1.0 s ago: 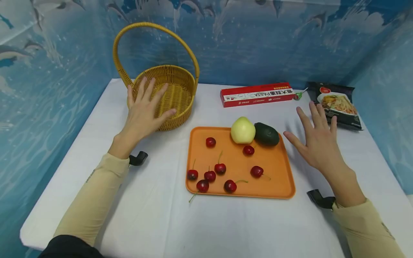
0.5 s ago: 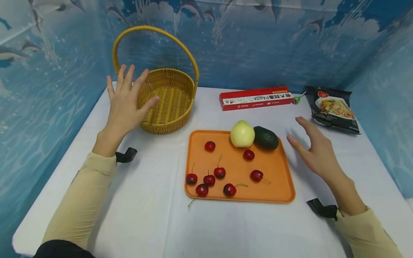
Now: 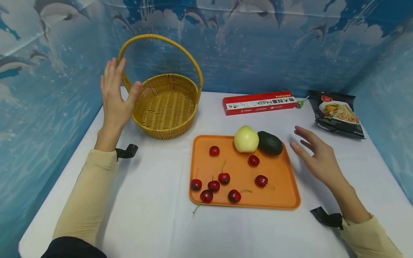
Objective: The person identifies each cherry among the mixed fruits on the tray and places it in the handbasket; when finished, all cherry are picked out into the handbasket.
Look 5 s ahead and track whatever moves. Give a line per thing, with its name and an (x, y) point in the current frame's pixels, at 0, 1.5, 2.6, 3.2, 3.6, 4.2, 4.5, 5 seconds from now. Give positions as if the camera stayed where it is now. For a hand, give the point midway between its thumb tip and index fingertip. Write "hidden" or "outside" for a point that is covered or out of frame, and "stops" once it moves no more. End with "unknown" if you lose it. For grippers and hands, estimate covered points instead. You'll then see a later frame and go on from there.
red cherry: (261, 181) (261, 181) (261, 178) (258, 171) (245, 159) (200, 121) (184, 121) (177, 122)
left hand: (139, 72) (148, 100) (148, 98) unknown
right hand: (298, 136) (290, 142) (266, 180) (263, 174) (250, 162) (203, 123) (187, 122) (189, 127)

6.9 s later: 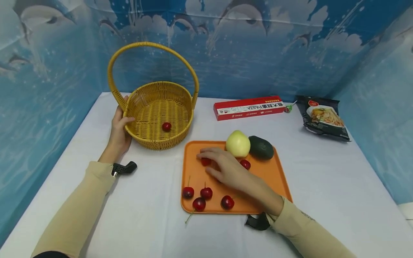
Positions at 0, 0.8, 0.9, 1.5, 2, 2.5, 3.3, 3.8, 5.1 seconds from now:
red cherry: (206, 161) (205, 159) (205, 158) (184, 128) (174, 130) (177, 124) stops
right hand: (208, 164) (207, 162) (206, 160) (186, 130) (177, 130) (198, 148) (200, 177) (199, 183) (194, 194)

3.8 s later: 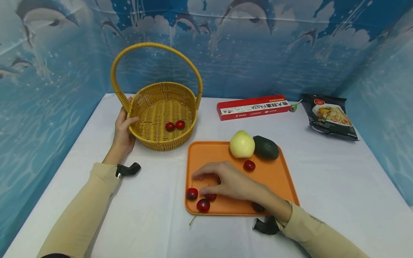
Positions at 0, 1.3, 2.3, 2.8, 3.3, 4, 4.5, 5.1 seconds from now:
red cherry: (192, 193) (191, 195) (192, 189) (197, 174) (190, 135) (178, 135) stops
right hand: (203, 185) (198, 196) (197, 191) (202, 176) (195, 137) (202, 133) (213, 156) (217, 180)

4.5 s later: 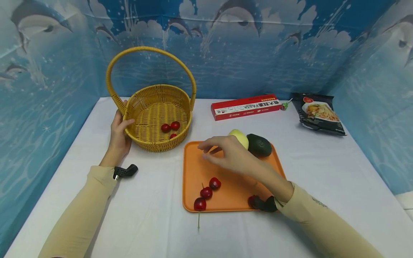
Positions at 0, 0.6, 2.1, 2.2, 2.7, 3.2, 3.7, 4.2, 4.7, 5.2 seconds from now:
red cherry: (215, 183) (215, 183) (217, 177) (217, 175) (207, 153) (185, 122) (166, 112) (157, 116) stops
right hand: (207, 154) (213, 177) (221, 179) (221, 178) (213, 156) (189, 124) (174, 110) (185, 117) (218, 126) (252, 141)

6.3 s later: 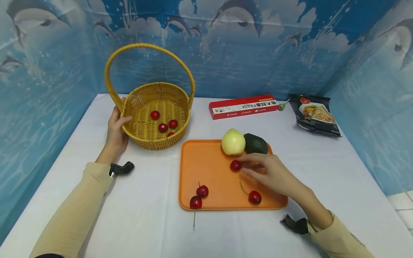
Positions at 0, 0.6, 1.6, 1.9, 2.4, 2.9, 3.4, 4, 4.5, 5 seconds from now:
red cherry: (236, 166) (236, 173) (237, 172) (233, 163) (204, 136) (177, 117) (155, 135) stops
right hand: (247, 168) (242, 174) (242, 174) (239, 166) (209, 138) (181, 119) (175, 110) (206, 128) (233, 147) (249, 168)

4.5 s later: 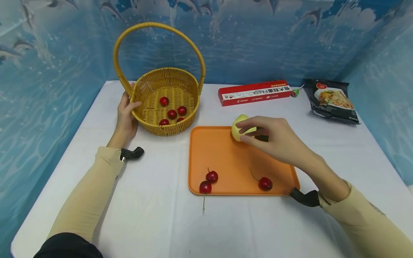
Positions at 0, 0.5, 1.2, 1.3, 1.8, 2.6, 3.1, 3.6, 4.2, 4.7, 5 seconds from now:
red cherry: (265, 184) (265, 184) (265, 184) (265, 183) (262, 176) (256, 169) (239, 143) (214, 112) (162, 107) stops
right hand: (245, 134) (261, 156) (267, 180) (266, 179) (265, 176) (259, 172) (241, 147) (217, 113) (199, 101) (209, 114) (213, 124)

